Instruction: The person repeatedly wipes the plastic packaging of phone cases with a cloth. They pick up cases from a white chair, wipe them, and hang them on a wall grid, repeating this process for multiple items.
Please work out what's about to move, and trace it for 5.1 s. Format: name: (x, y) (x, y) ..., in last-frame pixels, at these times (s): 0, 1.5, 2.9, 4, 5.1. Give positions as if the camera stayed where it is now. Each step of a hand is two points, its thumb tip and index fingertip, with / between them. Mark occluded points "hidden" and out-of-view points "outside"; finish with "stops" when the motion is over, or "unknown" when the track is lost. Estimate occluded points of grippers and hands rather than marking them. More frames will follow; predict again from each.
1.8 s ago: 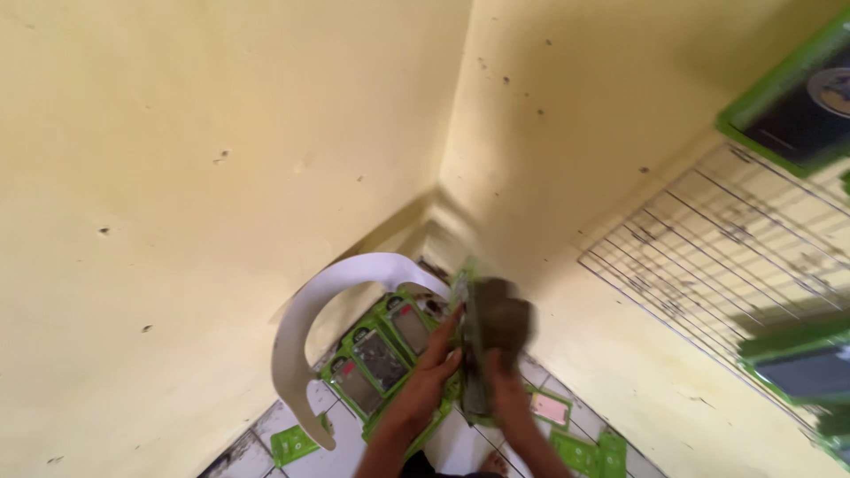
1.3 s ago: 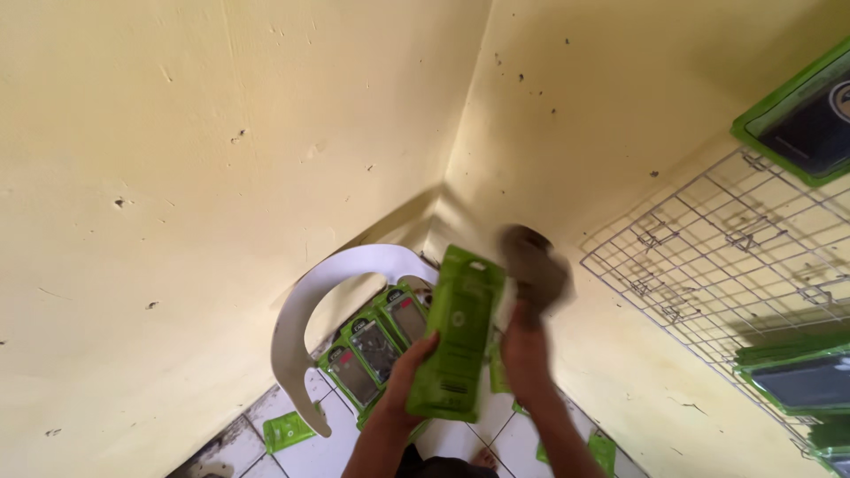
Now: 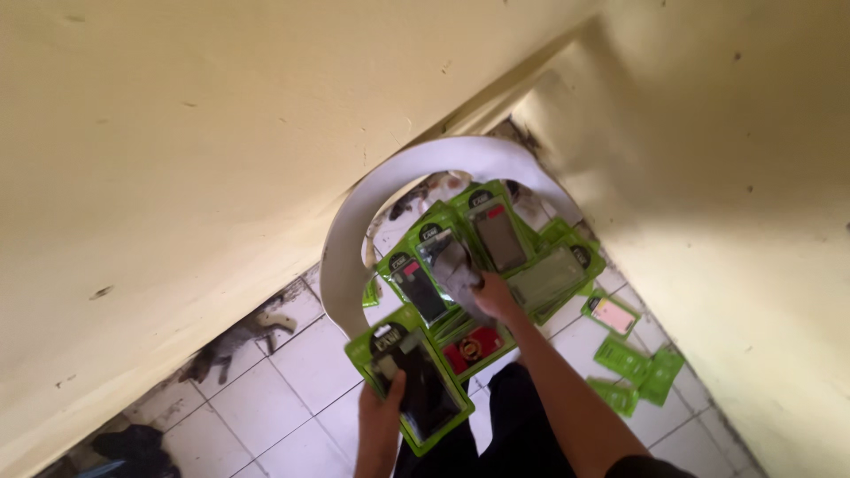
brown-grey wiping cloth: (456, 272) hidden (494, 341) (455, 274) outside
black phone case in green packaging: (409, 381) outside outside stops
camouflage phone case in green packaging: (440, 248) hidden hidden (440, 253) (613, 383)
left hand: (400, 374)/(398, 365) outside (590, 411)/(593, 379) (445, 287)/(433, 279) outside/(612, 475)
right hand: (470, 288)/(472, 283) outside (672, 466)/(737, 448) (473, 279)/(474, 250) outside

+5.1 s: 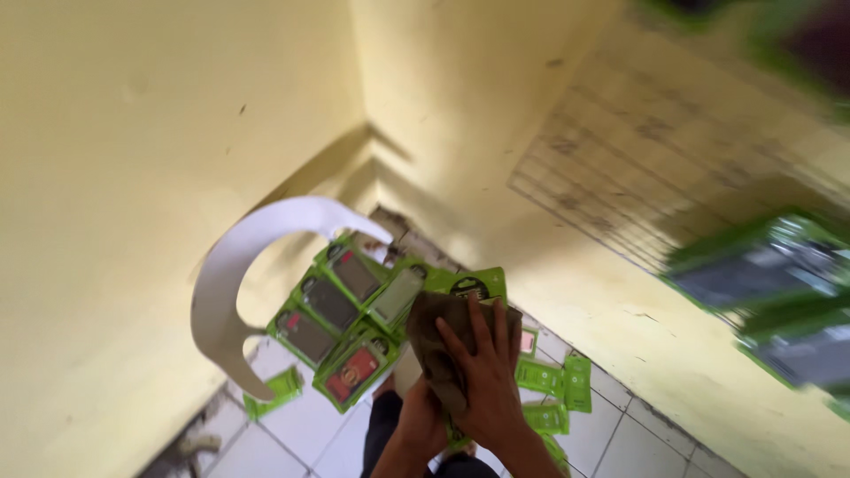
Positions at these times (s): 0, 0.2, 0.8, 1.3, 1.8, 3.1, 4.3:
brown-grey wiping cloth: (449, 340) (538, 444) outside outside outside (331, 270) (387, 293)
camouflage phone case in green packaging: (470, 305) (488, 324) (575, 393) (577, 436) (416, 344) (325, 361) (762, 323)
left hand: (434, 363)/(458, 346) (462, 368)/(488, 348) (610, 406)/(602, 369) (580, 434)/(620, 419) (389, 363)/(433, 352) (315, 355)/(307, 354) (776, 313)/(818, 264)
right hand: (437, 373)/(441, 319) (494, 445)/(491, 379) (621, 462)/(639, 417) (749, 462)/(725, 405) outside/(466, 440) (363, 288)/(366, 275) (835, 341)/outside

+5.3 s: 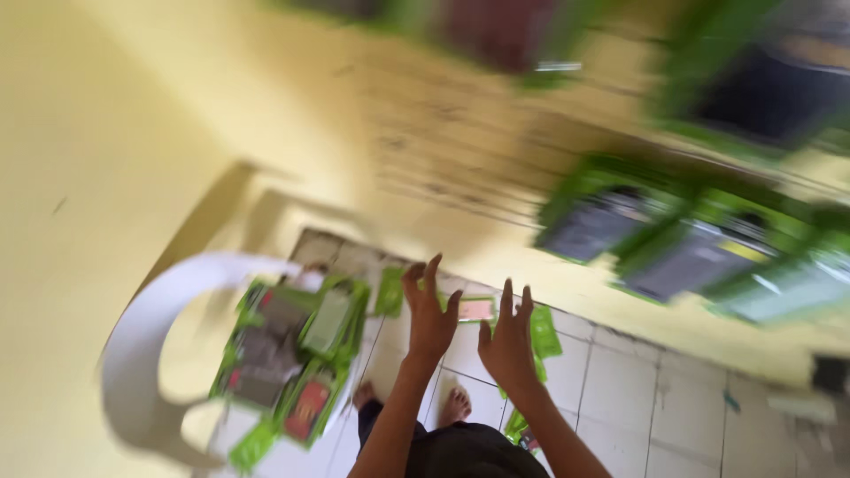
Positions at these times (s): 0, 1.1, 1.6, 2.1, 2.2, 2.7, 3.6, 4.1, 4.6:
brown-grey wiping cloth: (270, 348) (255, 341) (270, 356) (366, 316) (381, 322) (381, 365) outside outside outside
red crest phone case in green packaging: (307, 405) (307, 405) (307, 405) (321, 391) (328, 394) (314, 405) (237, 471) outside outside
left hand: (456, 299)/(436, 259) (300, 356)/(283, 353) (313, 387)/(307, 373) (352, 399)/(313, 371) (353, 405)/(317, 376) (333, 412)/(306, 392) outside/(249, 460) outside outside
right hand: (480, 324)/(508, 278) (334, 358)/(334, 364) (341, 355)/(332, 363) (400, 326)/(396, 323) (415, 329)/(410, 329) (415, 372)/(418, 367) outside outside outside

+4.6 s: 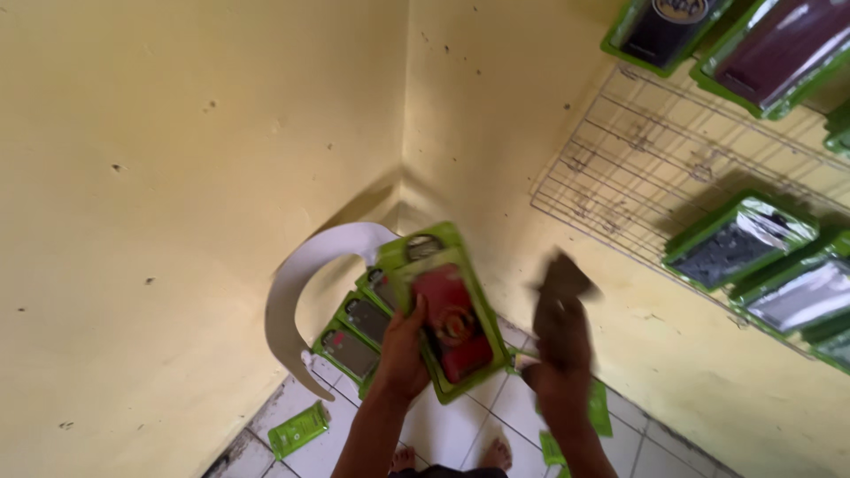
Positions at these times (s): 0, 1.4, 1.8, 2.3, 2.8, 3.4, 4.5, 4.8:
brown-grey wiping cloth: (560, 305) (403, 321) stops
red crest phone case in green packaging: (446, 316) (374, 416) (446, 371) (639, 337) (659, 280) (669, 269) hidden hidden
left hand: (418, 298)/(435, 289) (348, 377)/(366, 374) (442, 330)/(450, 339) (664, 302)/(664, 285) (689, 244)/(708, 211) (687, 252)/(681, 216) (396, 353)/(378, 353) (399, 347)/(388, 351)
right hand: (523, 346)/(521, 321) (421, 334)/(423, 329) (512, 337)/(509, 328) (717, 331)/(733, 300) (730, 271)/(753, 241) (712, 273)/(755, 242) (438, 348)/(435, 344) (453, 371)/(450, 370)

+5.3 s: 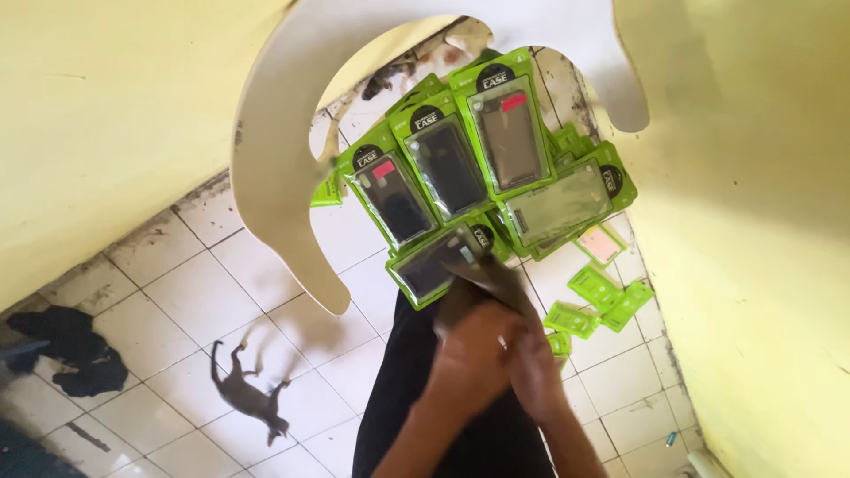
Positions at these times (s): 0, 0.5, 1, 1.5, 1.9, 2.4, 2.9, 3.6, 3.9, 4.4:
brown-grey wiping cloth: (485, 292) (579, 346) (587, 389) (597, 437) outside outside outside outside outside hidden
translucent pale phone case in green packaging: (560, 203) (560, 203) (560, 199) (518, 221) (610, 464) outside outside outside outside outside
left hand: (516, 341)/(514, 324) (546, 262)/(550, 217) (545, 246)/(554, 206) (503, 243)/(533, 201) outside/(585, 437) outside outside outside outside outside
right hand: (539, 339)/(514, 317) (611, 351)/(595, 333) (598, 397)/(591, 377) (597, 437)/(595, 410) outside outside outside outside outside outside

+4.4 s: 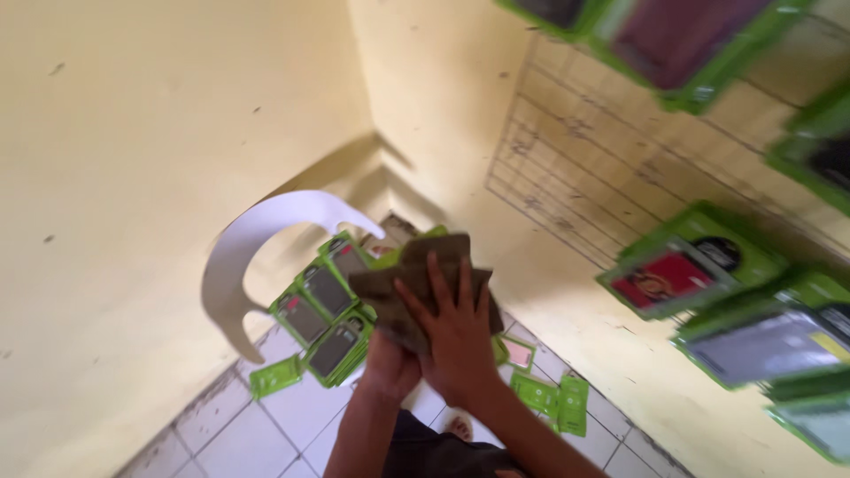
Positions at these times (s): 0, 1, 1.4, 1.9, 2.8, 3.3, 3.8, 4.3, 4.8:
brown-grey wiping cloth: (425, 292) (341, 264) (355, 284) (353, 282) (353, 282) (353, 282) (353, 282) (353, 282) (363, 273)
translucent pale phone case in green packaging: (433, 295) (343, 326) (325, 356) (386, 322) (658, 288) (668, 274) (685, 291) stops
left hand: (390, 299)/(424, 279) (310, 301)/(327, 303) (292, 330)/(307, 331) (362, 284)/(378, 293) (667, 270)/(697, 214) (662, 268)/(692, 220) (613, 269)/(632, 231) (359, 319)/(357, 310) (355, 285)/(343, 264)
right hand: (412, 332)/(396, 277) (349, 276)/(344, 267) (361, 279)/(365, 278) (428, 285)/(425, 281) (703, 299)/(747, 272) (688, 300)/(743, 270) (639, 315)/(686, 293) (424, 328)/(424, 312) (423, 373)/(421, 370)

